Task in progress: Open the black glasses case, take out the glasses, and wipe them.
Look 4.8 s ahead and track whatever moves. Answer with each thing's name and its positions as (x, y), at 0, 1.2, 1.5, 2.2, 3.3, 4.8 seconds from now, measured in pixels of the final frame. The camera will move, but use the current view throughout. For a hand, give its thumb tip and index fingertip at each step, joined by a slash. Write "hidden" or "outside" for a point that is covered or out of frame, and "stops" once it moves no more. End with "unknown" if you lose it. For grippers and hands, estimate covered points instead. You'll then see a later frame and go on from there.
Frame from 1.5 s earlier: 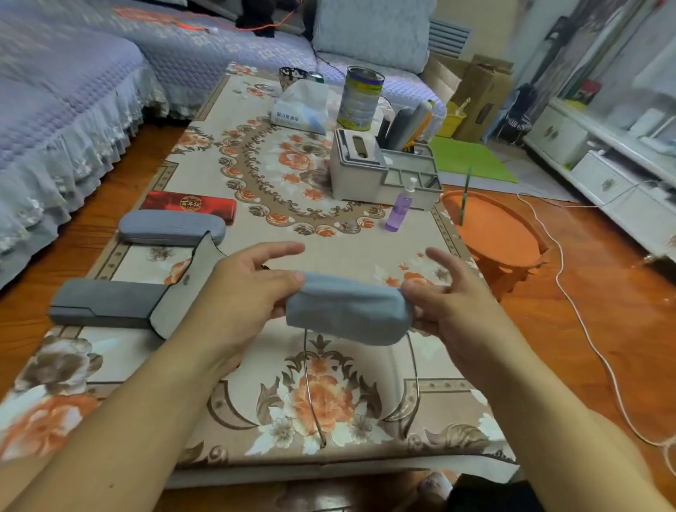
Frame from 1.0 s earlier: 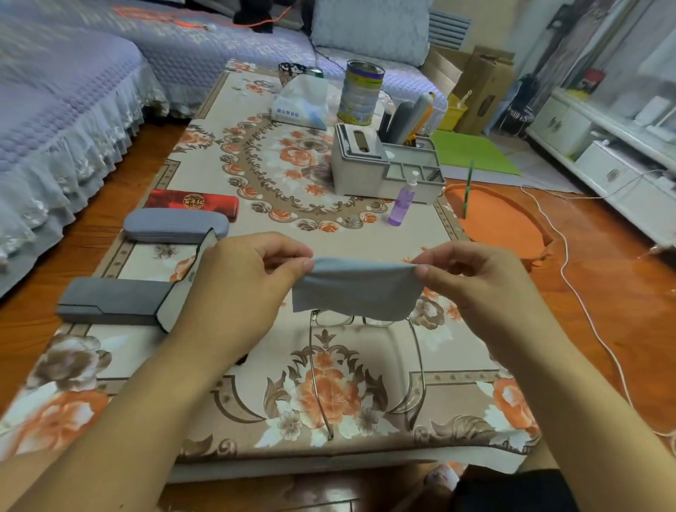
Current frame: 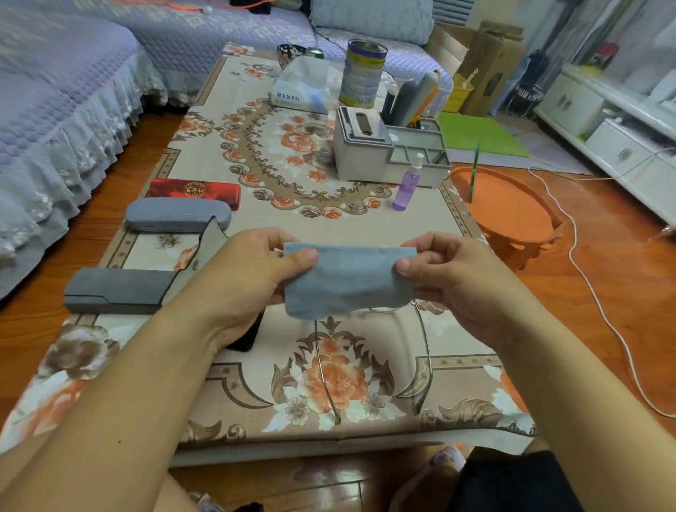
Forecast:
light blue cleaning cloth: (349, 280) (342, 292) (350, 249) (351, 291) (337, 276) (240, 278)
black glasses case: (209, 259) (209, 259) (209, 259) (209, 259) (209, 259) (219, 291)
left hand: (316, 254)/(312, 255) (302, 239)/(312, 257) (305, 221)/(316, 227) (311, 248)/(318, 253) (262, 265)/(299, 269) (172, 297)/(169, 306)
right hand: (394, 267)/(395, 258) (391, 263)/(384, 260) (405, 252)/(411, 253) (393, 271)/(386, 260) (405, 273)/(401, 271) (220, 324)/(246, 329)

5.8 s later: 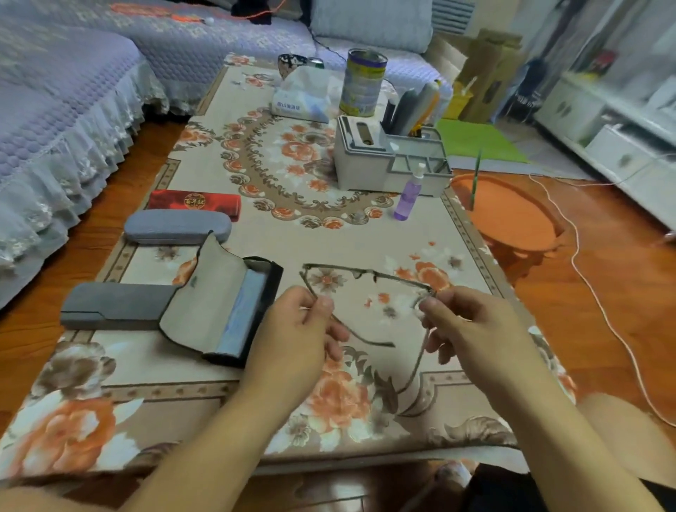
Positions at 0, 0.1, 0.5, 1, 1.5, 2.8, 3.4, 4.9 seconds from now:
dark-framed glasses: (365, 283) (360, 283) (361, 275) (387, 302) (368, 327) (266, 265) (242, 313) hidden
black glasses case: (227, 306) (227, 306) (227, 306) (227, 306) (227, 306) (227, 306) (230, 313) (258, 299)
left hand: (324, 295)/(329, 311) (324, 288)/(332, 303) (343, 296)/(350, 290) (347, 327)/(349, 307) (361, 338)/(362, 336) (191, 261)/(197, 279) (171, 295)/(140, 332) (258, 323)/(234, 306)
right hand: (426, 300)/(422, 317) (419, 307)/(418, 324) (413, 299)/(404, 298) (426, 280)/(413, 279) (396, 276)/(387, 287) (276, 253)/(260, 243) (234, 278)/(229, 295) (304, 310)/(287, 314)

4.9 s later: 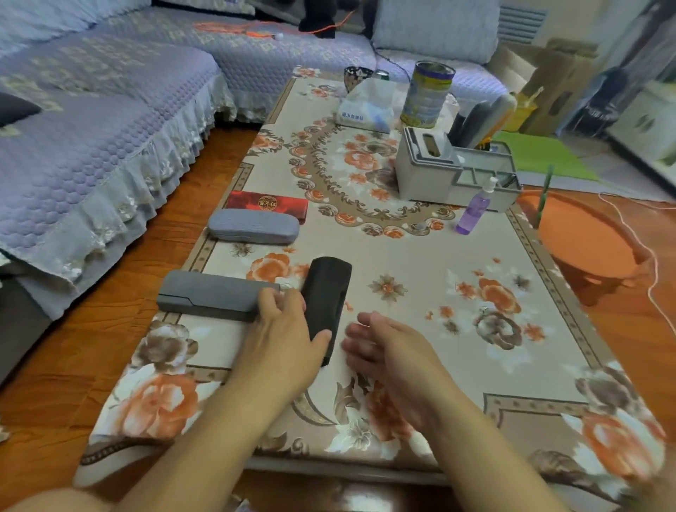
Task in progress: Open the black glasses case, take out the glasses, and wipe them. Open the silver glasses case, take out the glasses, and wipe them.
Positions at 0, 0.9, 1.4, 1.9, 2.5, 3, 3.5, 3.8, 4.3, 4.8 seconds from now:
dark-framed glasses: hidden (342, 306) (340, 284) (342, 286) hidden hidden hidden hidden hidden hidden
black glasses case: (324, 301) (332, 313) (328, 302) (330, 307) (341, 302) (355, 302) (236, 253) (234, 251) (239, 253) (239, 253)
silver-gray glasses case: (217, 296) (217, 296) (217, 296) (217, 296) (217, 296) (231, 300) (226, 300) (244, 317) (446, 348) (461, 342)
left hand: (329, 324)/(307, 305) (312, 324)/(301, 296) (323, 312)/(308, 296) (326, 312)/(313, 299) (341, 340)/(340, 298) (226, 318)/(228, 260) (179, 314)/(198, 267) (217, 332)/(228, 288) (422, 351)/(411, 302) (425, 355)/(409, 271)
right hand: (373, 316)/(356, 318) (348, 320)/(349, 315) (339, 298)/(351, 302) (345, 295)/(355, 301) (404, 306)/(394, 300) (376, 334)/(357, 283) (256, 270)/(246, 230) (251, 259)/(255, 233) (484, 369)/(470, 329) (493, 312)/(500, 336)

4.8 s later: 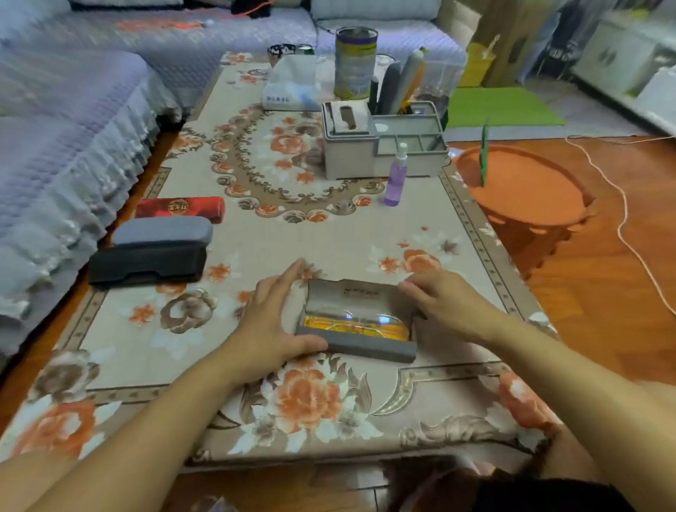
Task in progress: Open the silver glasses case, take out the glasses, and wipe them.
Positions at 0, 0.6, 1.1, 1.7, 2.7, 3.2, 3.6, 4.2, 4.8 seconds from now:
silver-gray glasses case: (357, 322) (357, 307) (351, 306) (259, 293) (226, 281) (226, 281) (226, 281) (226, 281) (212, 297)
clear-framed glasses: (359, 323) (359, 323) (350, 311) (335, 263) (325, 297) (322, 303) (337, 301) (371, 334) (344, 324)
yellow cleaning cloth: (357, 328) (357, 328) (357, 328) (263, 304) (227, 307) stops
left hand: (328, 340)/(305, 257) (333, 331)/(313, 303) (318, 343)/(308, 295) (236, 335)/(207, 303) (294, 296)/(303, 283) (291, 298)/(291, 288) (298, 296)/(298, 302) (319, 305)/(316, 303) (174, 298)/(171, 288)
right hand: (401, 285)/(412, 307) (400, 268)/(402, 274) (388, 295)/(388, 298) (378, 273)/(372, 276) (371, 289)/(374, 291) (367, 292)/(370, 296) (376, 294)/(381, 291) (418, 274)/(409, 269) (255, 278)/(247, 286)

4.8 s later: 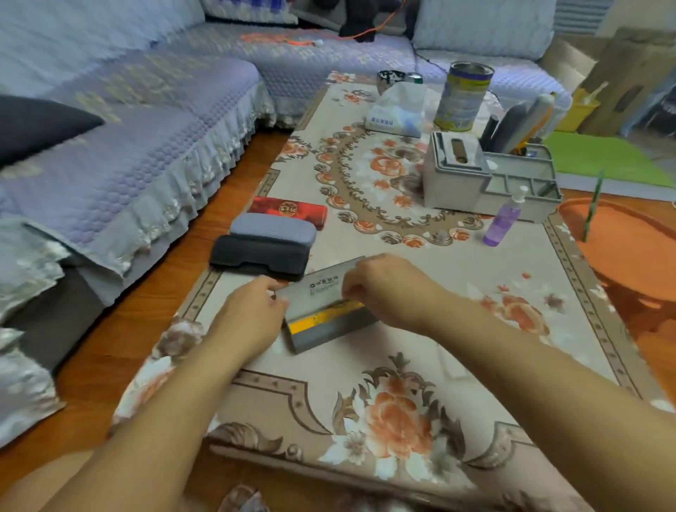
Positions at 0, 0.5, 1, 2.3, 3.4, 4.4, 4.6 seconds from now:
silver-gray glasses case: (330, 304) (298, 306) (303, 299) (308, 280) stops
clear-framed glasses: (463, 362) (463, 362) (463, 362) (463, 362) hidden (483, 325) (491, 339)
yellow cleaning cloth: (325, 315) (288, 307) (299, 294) (399, 355) (306, 329) (360, 325) (360, 325)
left hand: (284, 295)/(280, 284) (263, 276)/(264, 278) (258, 268)/(262, 269) (407, 322)/(408, 330) (275, 260)/(277, 251) (411, 299)/(403, 288) (415, 318)/(423, 316)
right hand: (362, 293)/(352, 299) (309, 294)/(299, 296) (315, 279)/(305, 278) (415, 315)/(420, 338) (349, 263)/(349, 258) (535, 275)/(515, 285) (538, 288)/(517, 288)

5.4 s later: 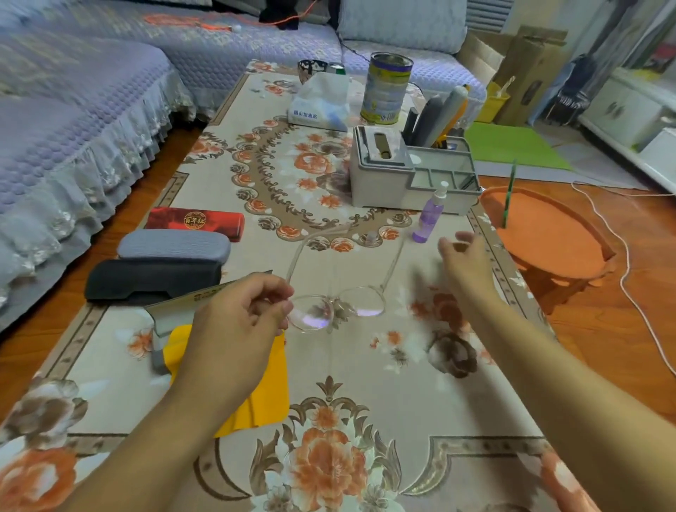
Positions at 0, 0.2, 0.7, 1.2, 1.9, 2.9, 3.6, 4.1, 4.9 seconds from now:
clear-framed glasses: (337, 304) (329, 303) (367, 319) (367, 315) (395, 287) (403, 302) (373, 297) (381, 306) (344, 313)
purple spray bottle: (430, 215) (431, 214) (494, 389) (469, 401) (471, 393) (498, 355) (457, 388) (484, 368) (458, 264)
left hand: (284, 301)/(292, 294) (279, 302)/(287, 294) (309, 322)/(318, 316) (334, 339)/(339, 327) (345, 338)/(350, 335) (348, 342)/(355, 343) (323, 324)/(324, 315) (326, 327)/(330, 319) (267, 310)/(278, 292)
right hand: (439, 237)/(449, 233) (411, 215)/(434, 204) (510, 298)/(463, 367) (468, 309)/(439, 388) (465, 317)/(432, 382) (497, 291)/(485, 359) (429, 350)/(432, 404) (487, 307)/(473, 373) (443, 266)/(451, 247)

